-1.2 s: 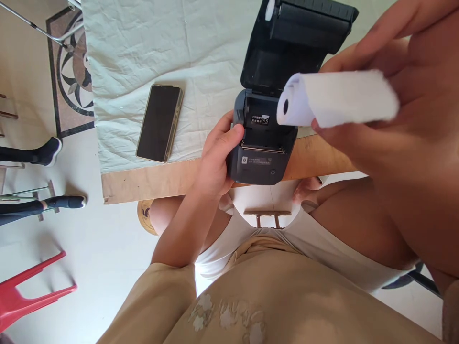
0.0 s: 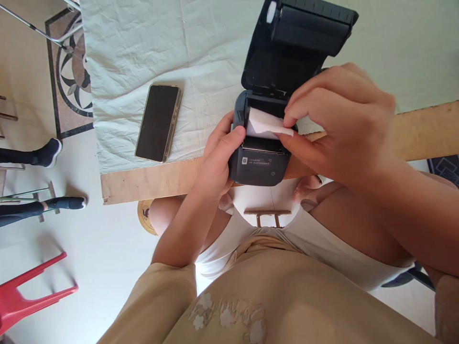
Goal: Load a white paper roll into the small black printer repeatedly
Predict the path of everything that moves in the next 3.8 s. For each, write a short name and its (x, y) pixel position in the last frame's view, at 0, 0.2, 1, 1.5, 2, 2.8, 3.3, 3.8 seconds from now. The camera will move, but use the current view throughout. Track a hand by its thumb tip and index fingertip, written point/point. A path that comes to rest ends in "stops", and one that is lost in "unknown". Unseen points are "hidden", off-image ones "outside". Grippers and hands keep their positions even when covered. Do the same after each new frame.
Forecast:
small black printer: (263, 141) (261, 136) (266, 133) (271, 135) (271, 135) (269, 136) (266, 136) (271, 138)
white paper roll with narrow core: (267, 124) (265, 136) (271, 146) (271, 170) (270, 169) (264, 168) (262, 167) (273, 141)
left hand: (234, 111)/(251, 126) (238, 114)/(249, 125) (270, 136)/(241, 95) (272, 138)/(246, 96) (270, 147)/(249, 98) (229, 101)/(246, 103) (226, 103)/(243, 101) (238, 130)/(252, 99)
right hand: (286, 123)/(287, 125) (276, 145)/(281, 147) unknown

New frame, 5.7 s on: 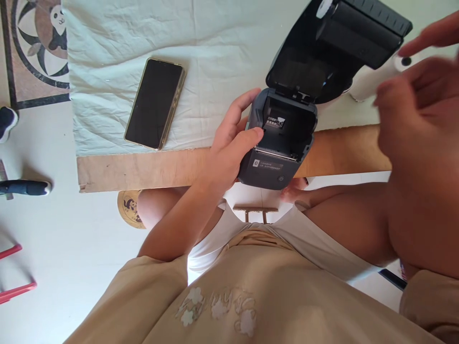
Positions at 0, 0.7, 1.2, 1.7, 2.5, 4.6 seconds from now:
white paper roll with wide black core: hidden (348, 103) (359, 98) (343, 102) (367, 92) (310, 116)
left hand: (267, 106)/(261, 93) (265, 114)/(264, 94) (259, 119)/(263, 95) stops
right hand: (356, 103)/(374, 49) (308, 115)/(335, 100) (306, 114)/(341, 88) (315, 118)/(324, 101) (344, 99)/(374, 48) (286, 130)/(295, 105)

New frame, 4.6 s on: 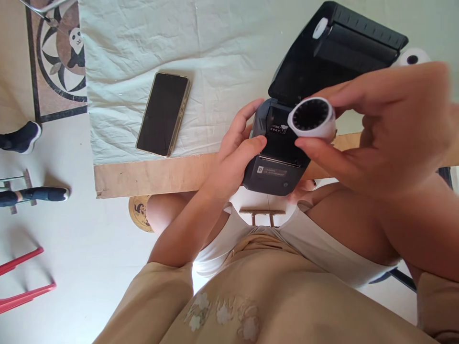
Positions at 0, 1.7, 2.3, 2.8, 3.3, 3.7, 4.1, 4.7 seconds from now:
small black printer: (278, 145) (290, 143) (288, 140) (283, 135) (282, 138) (276, 127) (280, 137) (270, 123)
white paper roll with wide black core: (313, 119) (294, 157) (282, 176) (280, 172) (277, 172) (285, 125) (295, 141) (361, 79)
left hand: (260, 128)/(264, 102) (290, 172)/(271, 98) (292, 141)/(269, 111) (255, 112)/(272, 96) (246, 97)/(263, 126) (255, 105)/(266, 118) (284, 131)/(284, 119) (248, 99)/(259, 115)
right hand: (290, 135)/(298, 109) (385, 85)/(344, 78) (294, 160)/(279, 106) (286, 155)/(277, 98) (286, 159)/(292, 103) (341, 102)/(346, 88) (295, 139)/(292, 126) (313, 104)/(324, 81)

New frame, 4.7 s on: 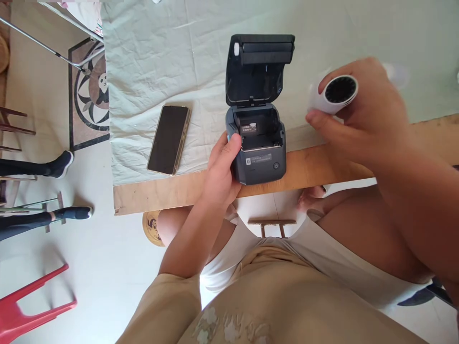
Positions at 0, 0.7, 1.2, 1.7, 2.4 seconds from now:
small black printer: (257, 141) (259, 144) (259, 145) (263, 153) (267, 148)
white paper roll with narrow core: (397, 75) (367, 80) (413, 37) (271, 135) (271, 159)
white paper roll with wide black core: (333, 97) (313, 113) stops
left hand: (234, 125)/(247, 134) (240, 129)/(251, 135) (238, 129)/(252, 135) (240, 136)/(252, 137) (269, 163)/(249, 121)
right hand: (298, 119)/(306, 98) (332, 99)/(347, 68) (389, 63)/outside (289, 133)/(271, 134) unknown

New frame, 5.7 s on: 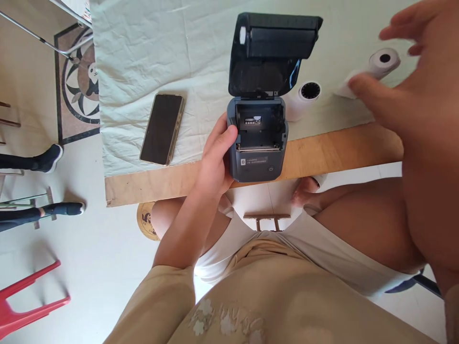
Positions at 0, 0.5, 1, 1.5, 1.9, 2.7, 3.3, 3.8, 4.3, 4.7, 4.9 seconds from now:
small black printer: (258, 137) (258, 138) (258, 138) (259, 139) (259, 138) (260, 138) (255, 141) (265, 140) stops
white paper roll with wide black core: (303, 99) (302, 98) (315, 88) (317, 87) (321, 93) (290, 119) (261, 144) (268, 150) (261, 180) (259, 177) (259, 176)
left hand: (232, 116)/(248, 118) (232, 120)/(245, 118) (232, 124)/(243, 120) (232, 118)/(243, 121) (232, 120)/(246, 121) (237, 117)/(248, 119) (218, 120)/(248, 120) (260, 166)/(237, 100) (256, 150)/(252, 118) (250, 146)/(249, 122) (253, 140)/(254, 124)
right hand: (350, 85)/(376, 27) (289, 113)/(278, 83) (308, 96)/(310, 63) (310, 94)/(311, 69) (315, 83)/(313, 78) unknown

